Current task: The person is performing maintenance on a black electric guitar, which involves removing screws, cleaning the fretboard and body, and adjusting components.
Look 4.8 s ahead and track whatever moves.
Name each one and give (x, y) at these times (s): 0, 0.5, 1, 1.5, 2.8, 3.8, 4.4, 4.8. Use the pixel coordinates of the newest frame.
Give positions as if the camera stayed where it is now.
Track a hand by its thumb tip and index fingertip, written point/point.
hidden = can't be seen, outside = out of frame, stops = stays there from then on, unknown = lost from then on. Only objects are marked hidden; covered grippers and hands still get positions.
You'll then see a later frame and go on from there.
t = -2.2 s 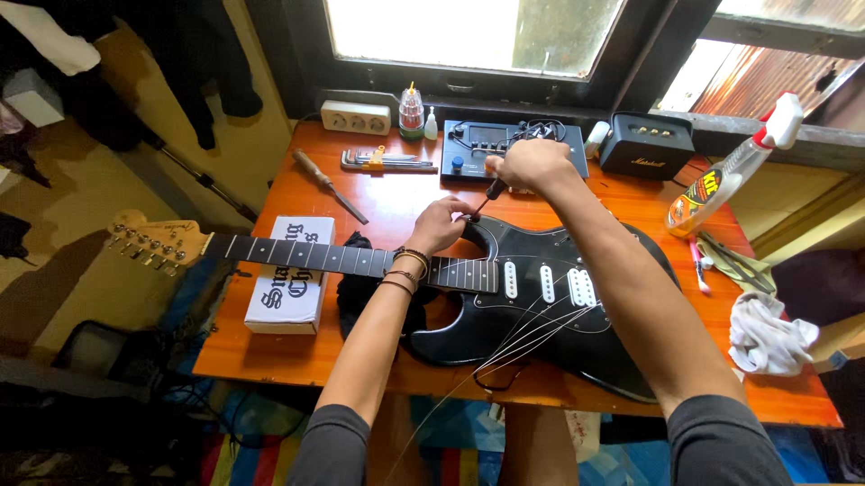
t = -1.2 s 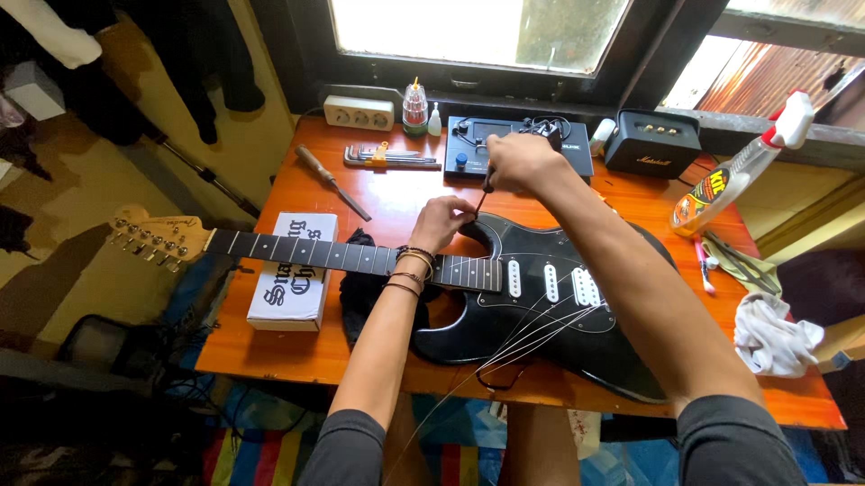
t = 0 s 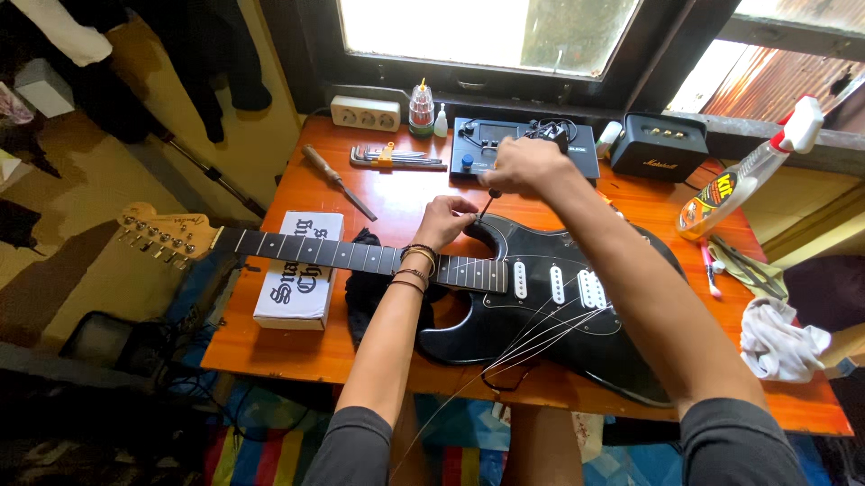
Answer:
dark-handled screwdriver: (493, 193) (491, 198) (496, 193) (496, 196) (479, 195) (497, 183) (636, 204) (637, 211)
right hand: (482, 175)/(510, 176) (484, 188)/(510, 179) (498, 193)/(512, 175) (495, 193)/(515, 191) (472, 170)/(480, 175) (505, 169)/(520, 173) (624, 225)/(630, 232) (625, 233)/(631, 231)

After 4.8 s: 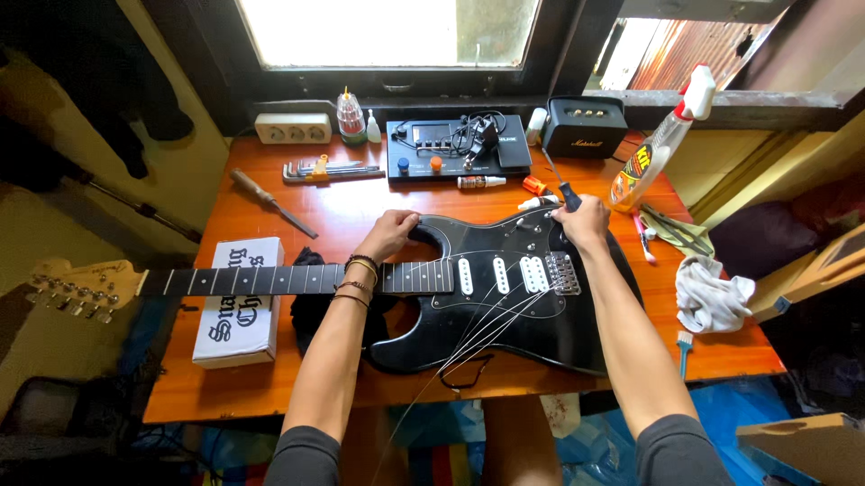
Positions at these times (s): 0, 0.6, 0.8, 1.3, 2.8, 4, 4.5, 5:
dark-handled screwdriver: (565, 189) (560, 175) (491, 182) (431, 199) (417, 195) stops
right hand: (558, 212)/(563, 209) (545, 199)/(559, 200) (494, 196)/(507, 187) (428, 192)/(440, 188) (403, 175)/(427, 175) (404, 174)/(423, 172) (403, 168)/(431, 167) (407, 172)/(424, 168)

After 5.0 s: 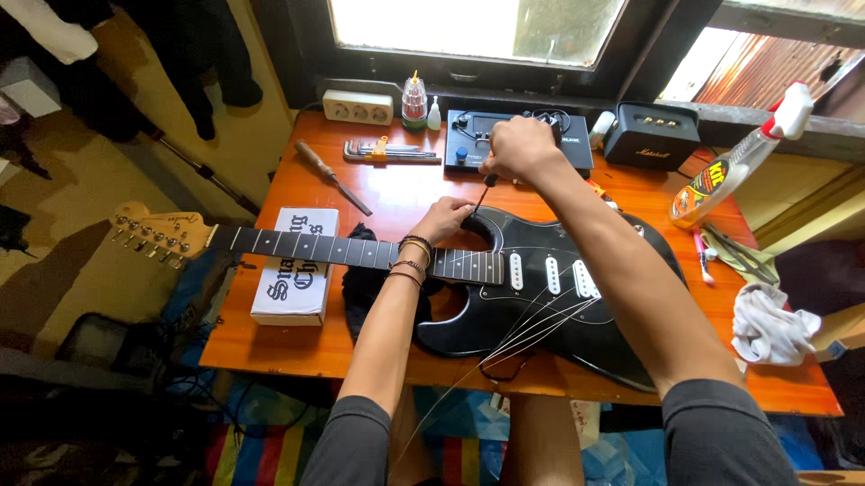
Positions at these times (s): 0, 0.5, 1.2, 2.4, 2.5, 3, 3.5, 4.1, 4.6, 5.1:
dark-handled screwdriver: (489, 181) (486, 183) (482, 180) (486, 178) (485, 179) (481, 182) (484, 182) (554, 144) (738, 232) (719, 283)
right hand: (483, 162)/(499, 159) (482, 181)/(496, 164) (471, 158)/(496, 153) (484, 163)/(502, 160) (484, 163)/(505, 160) (472, 166)/(493, 154) (471, 169)/(499, 165) (561, 132)/(574, 145) (753, 235)/(755, 233) (715, 290)/(730, 285)

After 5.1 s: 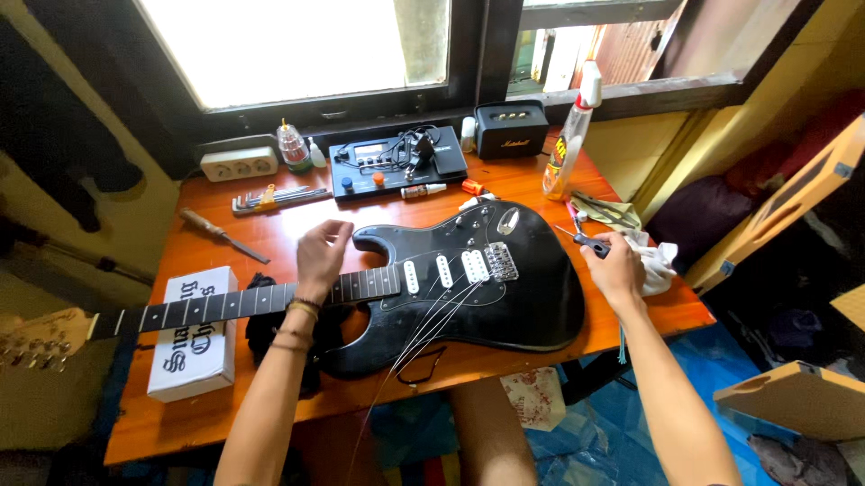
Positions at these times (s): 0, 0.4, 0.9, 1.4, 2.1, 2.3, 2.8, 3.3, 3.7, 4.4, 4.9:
dark-handled screwdriver: (585, 240) (572, 252) (574, 261) stops
bunch of loose guitar strings: (418, 343) (418, 343) (446, 316) (420, 314) (452, 361) (469, 366) (475, 397) (471, 407) (447, 392) (445, 315) (480, 301)
left hand: (353, 223)/(354, 224) (427, 283)/(413, 262) (451, 347)/(440, 293) (409, 326)/(413, 336) (407, 422)/(401, 442) (437, 438)/(424, 455) (462, 452)/(458, 466) (454, 454)/(448, 462) (418, 424)/(417, 386) (434, 300)/(428, 269) (457, 353)/(473, 311)
right hand: (584, 247)/(596, 239) (577, 267)/(584, 256) (579, 275)/(583, 256) (518, 280)/(511, 246) (472, 319)/(476, 313) (474, 325)/(466, 313) (430, 333)/(450, 287) (430, 342)/(458, 298) (446, 357)/(453, 333) (466, 371)/(460, 348) (518, 355)/(515, 339)

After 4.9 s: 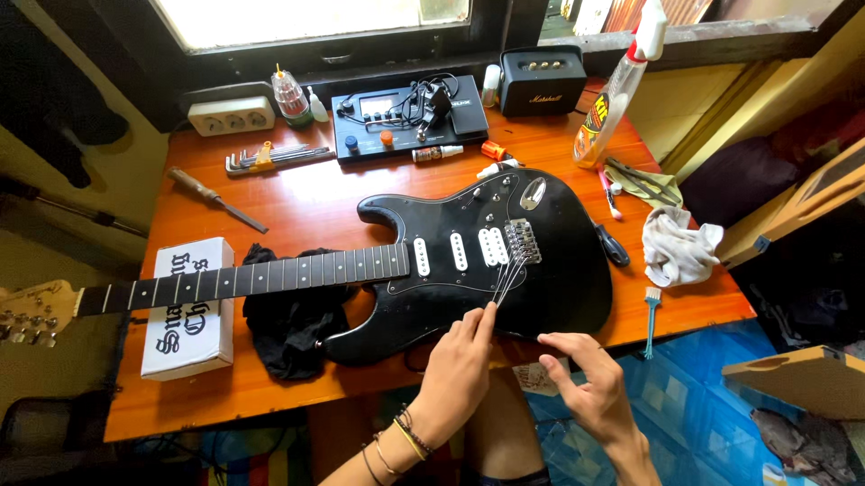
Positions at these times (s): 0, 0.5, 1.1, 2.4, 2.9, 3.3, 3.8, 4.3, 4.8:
dark-handled screwdriver: (608, 242) (608, 242) (611, 244) (463, 204) (452, 203) (458, 204) (451, 203) (449, 193) (449, 191)
bunch of loose guitar strings: (500, 290) (511, 298) (497, 285) (506, 274) stops
left hand: (473, 350)/(493, 306) (498, 352)/(504, 318) (481, 308)/(481, 308) (510, 324)/(504, 283) stops
right hand: (544, 360)/(541, 341) (576, 307)/(576, 287) (611, 261)/(617, 246) (473, 200)/(469, 188) (457, 190)/(461, 179) (448, 176)/(496, 180) (439, 184)/(483, 183) (440, 190)/(475, 188) (441, 186)/(472, 181)

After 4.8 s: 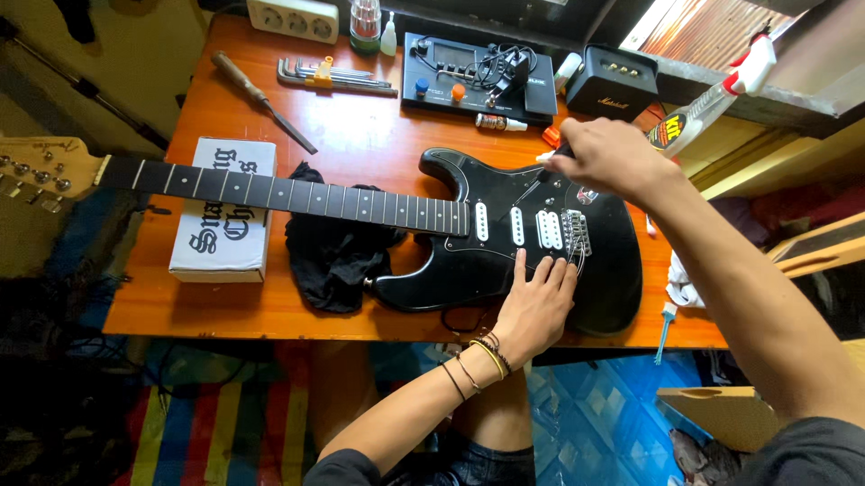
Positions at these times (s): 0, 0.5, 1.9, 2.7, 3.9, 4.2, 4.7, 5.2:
dark-handled screwdriver: (551, 162) (546, 171) (542, 175) (543, 175) (544, 175) (548, 166) (557, 215) (560, 229)
right hand: (547, 155)/(576, 158) (546, 150)/(580, 172) (540, 159)/(578, 165) (533, 154)/(577, 171) (533, 153)/(568, 159) (543, 165)/(562, 157) (560, 214)/(563, 199) (567, 230)/(567, 212)

